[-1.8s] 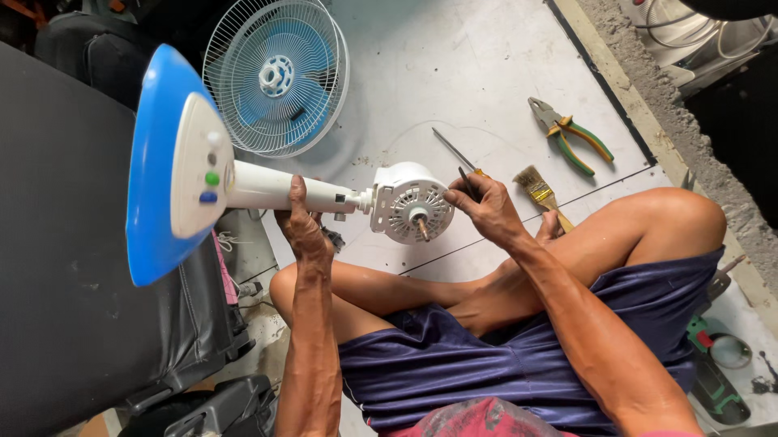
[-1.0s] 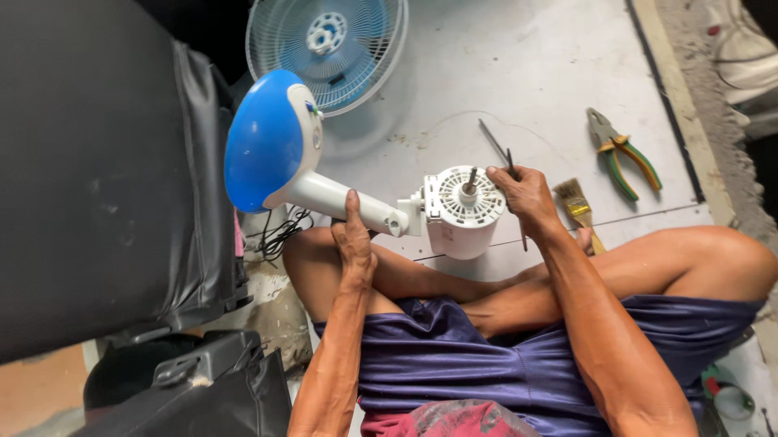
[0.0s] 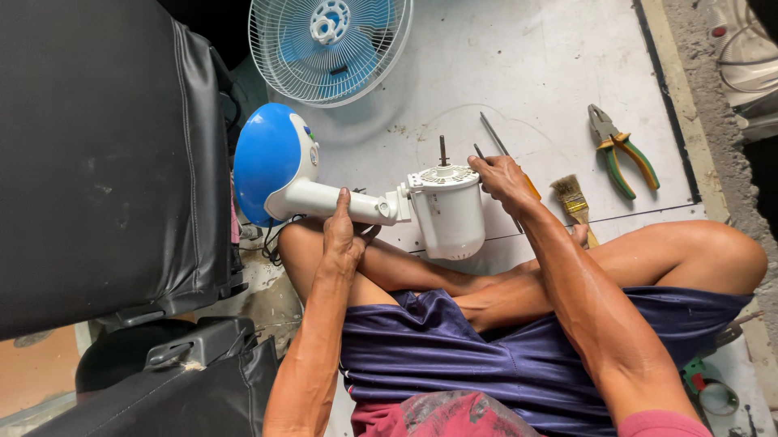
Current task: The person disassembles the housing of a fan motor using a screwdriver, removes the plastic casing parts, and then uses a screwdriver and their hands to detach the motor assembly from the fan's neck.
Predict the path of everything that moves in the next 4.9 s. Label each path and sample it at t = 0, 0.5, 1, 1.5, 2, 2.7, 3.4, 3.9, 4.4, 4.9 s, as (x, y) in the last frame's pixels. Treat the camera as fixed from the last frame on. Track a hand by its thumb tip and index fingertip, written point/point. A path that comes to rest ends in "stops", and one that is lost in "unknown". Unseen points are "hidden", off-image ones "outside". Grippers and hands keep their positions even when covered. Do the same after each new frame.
blue and white fan body with motor: (326, 200) (330, 202) (322, 205) (335, 202) (344, 193) (344, 182) (343, 181) (343, 185) (333, 185) (323, 198)
thin handleless screwdriver shaft: (498, 188) (498, 188) (492, 186) (516, 197) (524, 168) (508, 133) (507, 143) (515, 152) (533, 200) (505, 238)
left hand: (344, 183)/(355, 200) (351, 187)/(359, 202) (352, 189)/(352, 205) (423, 206)/(360, 172) (475, 189)/(408, 144) (474, 191)/(413, 147) (474, 192)/(413, 148) (468, 193)/(406, 145) (416, 232)/(411, 158) (395, 227)/(399, 183)
right hand: (470, 158)/(478, 180) (480, 167)/(478, 187) (475, 165)/(477, 186) (499, 189)/(496, 174) (493, 171)/(492, 171) (490, 163)/(494, 169) (483, 164)/(487, 172) (486, 167)/(487, 174) (492, 197)/(503, 185) (435, 246)/(481, 182)

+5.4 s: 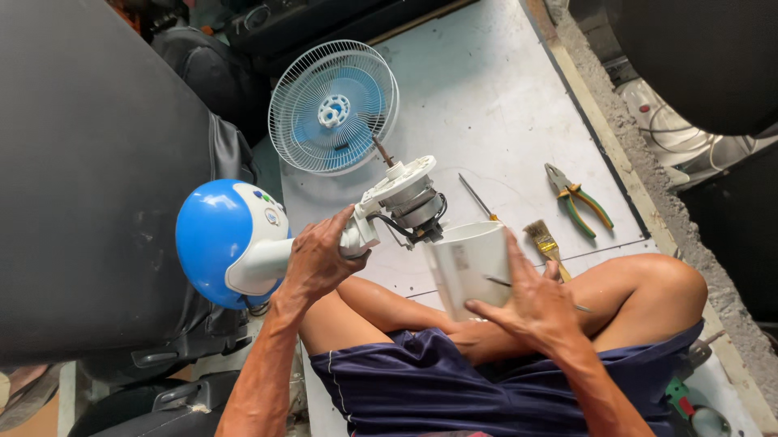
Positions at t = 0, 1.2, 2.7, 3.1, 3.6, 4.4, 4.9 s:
blue and white fan body with motor: (286, 252) (337, 182) (408, 213) stops
white plastic motor cover: (472, 269) (577, 235) (546, 225) (495, 262) (498, 307) (273, 137) (293, 115)
thin handleless screwdriver shaft: (535, 294) hidden (541, 300) (518, 319) (529, 317) (551, 312) (542, 308)
left hand: (365, 254)/(352, 207) (307, 173)/(303, 138) (352, 232)/(352, 207) (484, 303)/(441, 238) (466, 348)/(452, 264) (295, 156)/(236, 151) (320, 136)/(266, 125)
right hand: (463, 306)/(507, 228) (603, 264)/(608, 223) (574, 244)/(553, 235) (528, 310)/(525, 277) (575, 259)/(526, 230) (597, 267)/(549, 249) (591, 266)/(551, 247)

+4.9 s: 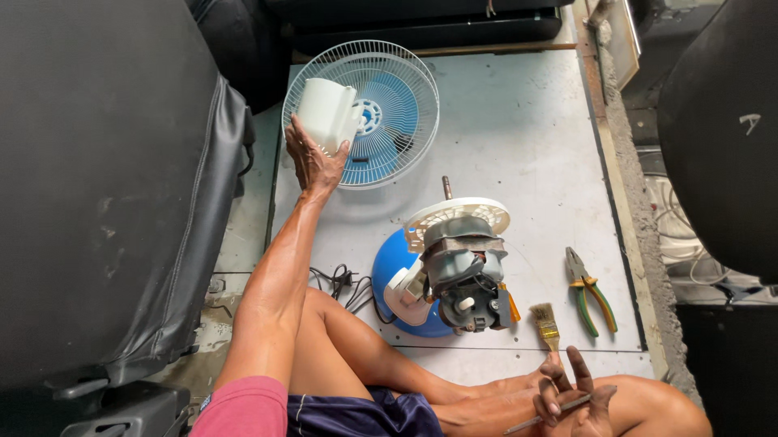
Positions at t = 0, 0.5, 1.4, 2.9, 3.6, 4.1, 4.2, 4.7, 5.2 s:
blue and white fan body with motor: (435, 273) (435, 273) (435, 273) (439, 278) (425, 275) (432, 278) (432, 275) (411, 265) (414, 270)
white plastic motor cover: (326, 114) (332, 125) (338, 136) stops
thin handleless screwdriver shaft: (550, 414) (553, 415) outside (650, 393) (634, 385) (630, 370) (624, 365) (583, 352) (526, 345)
left hand: (346, 143)/(290, 114) (353, 152)/(293, 122) (338, 241)/(316, 229) (391, 273)/(399, 257) (389, 188)/(407, 188) (443, 182)/(456, 219) (445, 184)/(454, 228) (428, 178)/(437, 215) (399, 220)/(404, 208)
right hand: (613, 387)/(573, 350) (613, 387)/(568, 349) (617, 380)/(568, 346) (608, 314)/(596, 299) (593, 305)/(583, 292) (589, 297)/(576, 284) (585, 295)/(572, 281) (572, 295)/(559, 282) (518, 294)/(512, 279)

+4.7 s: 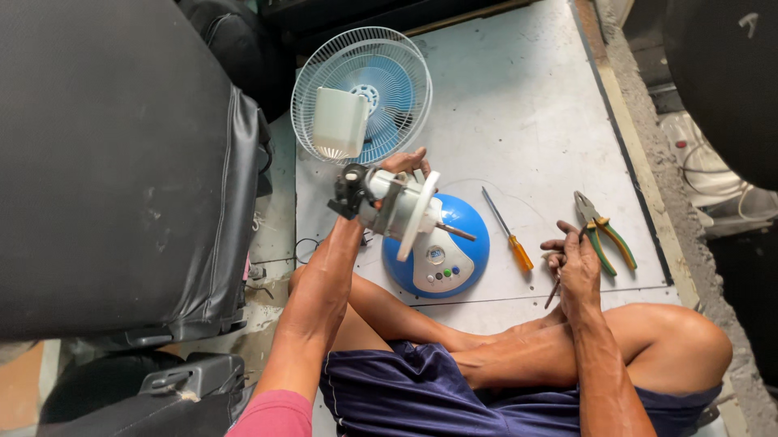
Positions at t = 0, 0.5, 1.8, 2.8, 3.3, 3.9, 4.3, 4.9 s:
blue and white fan body with motor: (416, 226) (413, 225) (416, 220) (439, 211) (445, 210) (448, 209) stops
thin handleless screwdriver shaft: (564, 267) (499, 262) (535, 257) stops
orange-handled screwdriver: (507, 229) (507, 229) (504, 230) (511, 277) (492, 271) (489, 271) (488, 276) (489, 267)
left hand: (420, 141)/(436, 176) (393, 181)/(398, 170) (304, 235)/(301, 218) (396, 160)/(372, 147) (398, 161)/(383, 156) stops
right hand: (574, 232)/(562, 223) (517, 236)/(511, 224) (512, 249)/(520, 241) (539, 298)/(536, 276) (520, 289)/(514, 272) (518, 289)/(514, 273) (515, 294)/(513, 272) (520, 276)/(492, 274)

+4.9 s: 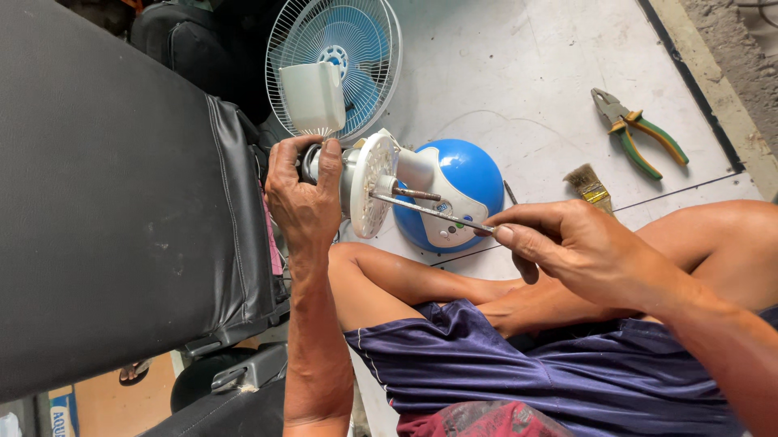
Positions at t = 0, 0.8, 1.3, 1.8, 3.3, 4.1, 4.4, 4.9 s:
left hand: (332, 143)/(323, 143) (334, 148)/(328, 149) (329, 144)/(323, 139) (398, 283)/(398, 274) (371, 235)/(390, 213) (352, 233)/(366, 201) (344, 233)/(361, 195) (343, 234)/(358, 197)
right hand: (500, 234)/(475, 235) (537, 212)/(474, 212) (484, 233)/(495, 216) (480, 224)/(485, 210) (523, 241)/(519, 209) (510, 237)/(511, 209) (507, 234)/(508, 212) (501, 230)/(505, 211)

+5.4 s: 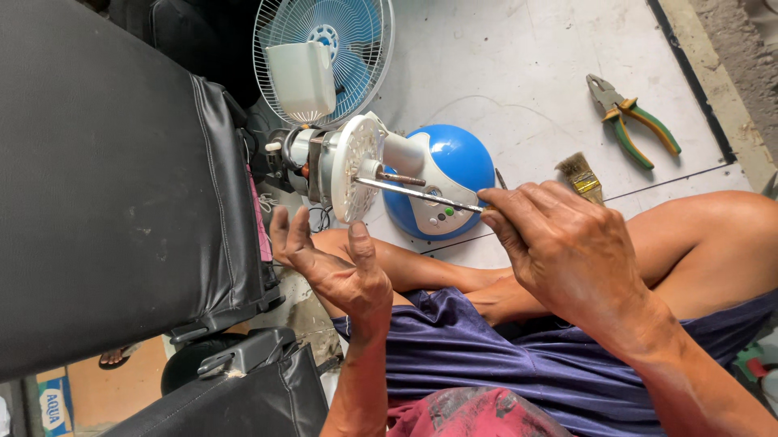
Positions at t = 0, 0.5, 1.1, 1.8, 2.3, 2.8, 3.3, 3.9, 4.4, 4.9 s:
blue and white fan body with motor: (396, 160) (389, 163) (384, 164) (386, 167) (394, 168) (400, 166) (404, 150) (416, 114) (424, 94) (428, 91)
orange-handled screwdriver: (467, 206) (464, 207) (461, 205) (465, 209) (480, 208) (501, 205) (505, 200) (474, 201) (468, 195) (466, 194)
left hand: (354, 229)/(305, 211) (349, 202)/(322, 161) (351, 203)/(325, 162) (349, 185)/(354, 176) (346, 183)/(355, 175) (357, 176)/(360, 183) (380, 174)/(366, 169) (346, 114)/(339, 119) (341, 120)/(335, 129) (343, 124)/(336, 130)
right hand: (482, 216)/(484, 194) (475, 220)/(478, 188) (470, 223)/(469, 182) (466, 216)/(463, 185) (495, 190)/(470, 192) (517, 204)/(515, 197) (513, 223)/(514, 195) (493, 219)/(484, 199) (480, 214)/(473, 190) (477, 211)/(468, 188)

